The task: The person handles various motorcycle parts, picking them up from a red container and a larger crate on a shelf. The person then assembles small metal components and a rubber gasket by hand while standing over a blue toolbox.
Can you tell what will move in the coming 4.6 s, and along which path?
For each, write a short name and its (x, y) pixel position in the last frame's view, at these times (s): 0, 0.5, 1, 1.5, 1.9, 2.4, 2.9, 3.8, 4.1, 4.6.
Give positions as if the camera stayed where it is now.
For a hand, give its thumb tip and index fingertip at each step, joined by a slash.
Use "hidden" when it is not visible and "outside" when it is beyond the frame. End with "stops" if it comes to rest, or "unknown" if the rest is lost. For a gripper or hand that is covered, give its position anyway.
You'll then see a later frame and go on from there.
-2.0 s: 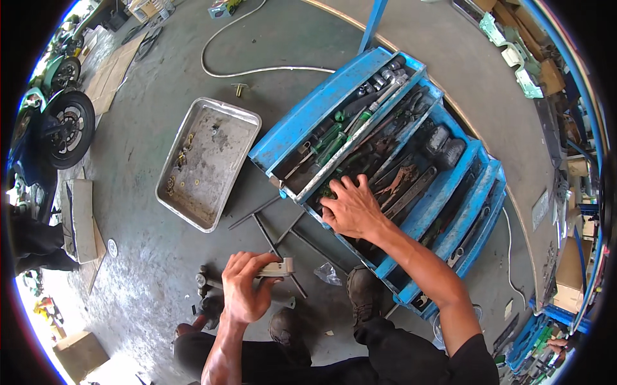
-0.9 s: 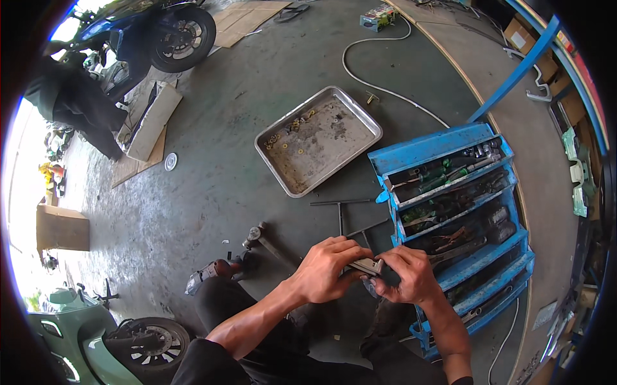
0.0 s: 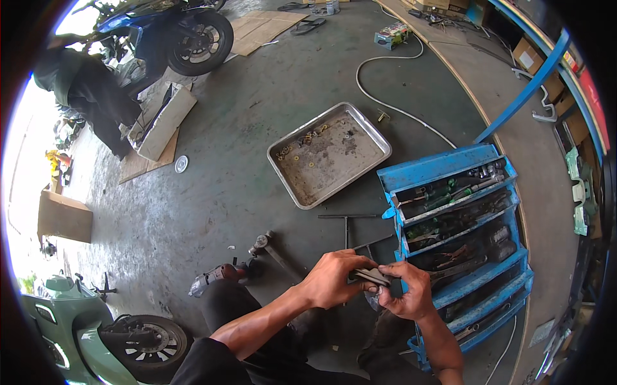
grey metal brake pads: (372, 277) (371, 278) (372, 276) (373, 282) (372, 280) (374, 282) (372, 292) (368, 298) (333, 253) hidden
left hand: (371, 290)/(373, 265) (369, 292)/(371, 267) (359, 287)/(373, 265) (361, 289)/(371, 269) (364, 287)/(370, 269) (365, 288)/(371, 269) (365, 302)/(382, 275) (366, 311)/(378, 287) (347, 259)/(337, 244) (304, 278)/(308, 273)
right hand: (378, 290)/(384, 267) (376, 291)/(383, 269) (380, 288)/(384, 264) (378, 291)/(385, 266) (379, 289)/(387, 264) (377, 293)/(389, 268) (375, 307)/(389, 279) (378, 312)/(389, 288) (413, 298)/(429, 258) (584, 267)/(588, 257)

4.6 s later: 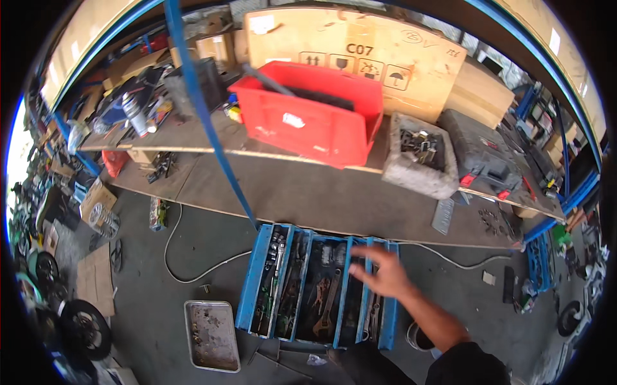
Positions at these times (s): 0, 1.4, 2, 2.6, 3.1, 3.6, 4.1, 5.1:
red plastic bin: (308, 114) (314, 130) (309, 128) (315, 125) stops
flat silver metal piece: hidden hidden hidden hidden hidden (418, 166) (437, 170) (440, 165)
right hand: (357, 266)/(358, 250) (303, 204)/(308, 174) (306, 206)/(293, 147) (310, 202)/(312, 166) (405, 163)/(404, 153) (424, 173)/(427, 159) (433, 171)/(433, 169) (439, 161)/(442, 155)

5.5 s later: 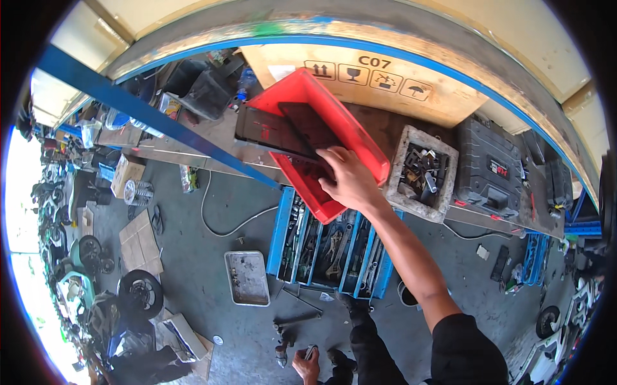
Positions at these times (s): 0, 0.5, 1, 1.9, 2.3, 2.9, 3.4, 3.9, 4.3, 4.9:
black slotted license plate holder: (275, 134) (297, 97) (293, 105) (293, 105) (293, 105) (307, 101) (285, 130) (302, 105) (287, 114) (287, 114)
right hand: (327, 176)/(325, 153) (333, 126)/(336, 113) (320, 174)/(316, 163) (305, 173)/(298, 158) (313, 162)/(312, 155) (323, 155)/(323, 145) (332, 166)/(321, 138) (318, 166)/(319, 146) (316, 192)/(309, 177) (321, 185)/(317, 164)

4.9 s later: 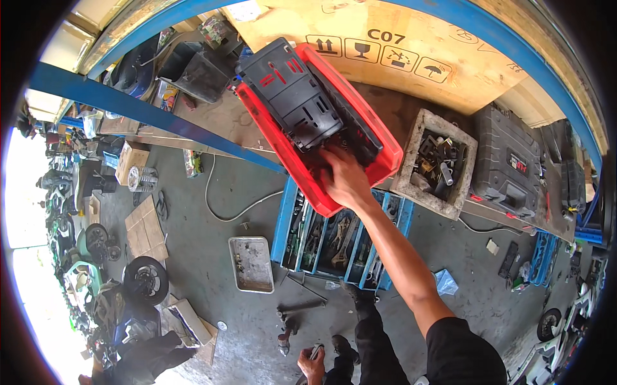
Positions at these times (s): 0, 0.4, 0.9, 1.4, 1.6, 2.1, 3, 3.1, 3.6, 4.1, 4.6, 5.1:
flat silver metal piece: (446, 174) (446, 174) (446, 174) (446, 174) (446, 174) (446, 174) (461, 175) (464, 177) (465, 174) (455, 176) hidden hidden
right hand: (325, 171)/(322, 148) (337, 178)/(337, 166) (337, 149)/(332, 141) (334, 152)/(325, 133) (336, 150)/(328, 138) (377, 180)/(376, 171) (459, 174)/(455, 168) (460, 177)/(458, 169) (466, 175)/(457, 167) (459, 175)/(454, 173) (441, 175)/(462, 156) (412, 168)/(416, 160)

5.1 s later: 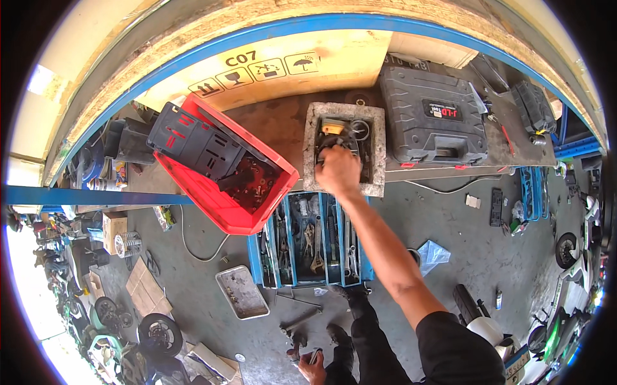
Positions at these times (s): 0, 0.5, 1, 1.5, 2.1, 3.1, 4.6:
round silver and black part: hidden (320, 168) (318, 155) (319, 153) (318, 156) (326, 166) hidden
right hand: (322, 163)/(325, 154) (318, 172)/(320, 163) (326, 163)/(329, 146) (321, 161)/(325, 149) (334, 169)/(345, 143) (335, 171)/(332, 169) (322, 158)/(327, 131)

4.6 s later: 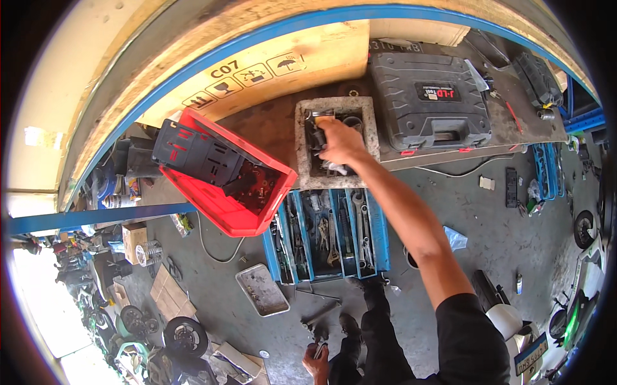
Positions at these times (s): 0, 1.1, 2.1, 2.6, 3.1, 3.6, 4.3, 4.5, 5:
grey metal brake pads: (319, 351) (327, 361) (325, 355) (318, 356) (322, 352) (326, 352) (347, 365) (347, 369) outside
left hand: (325, 346)/(319, 348) (331, 355)/(326, 358) (329, 349)/(324, 353) (322, 349)/(318, 352) (326, 346)/(321, 349) (331, 346)/(326, 350) (351, 360)/(349, 362) (349, 365)/(349, 367) outside
right hand: (322, 153)/(324, 126) (342, 153)/(334, 132) (340, 167)/(321, 136) (335, 149)/(341, 126) (344, 157)/(341, 139) (330, 156)/(326, 121) (323, 136)/(322, 104) (298, 286)/(296, 276) outside

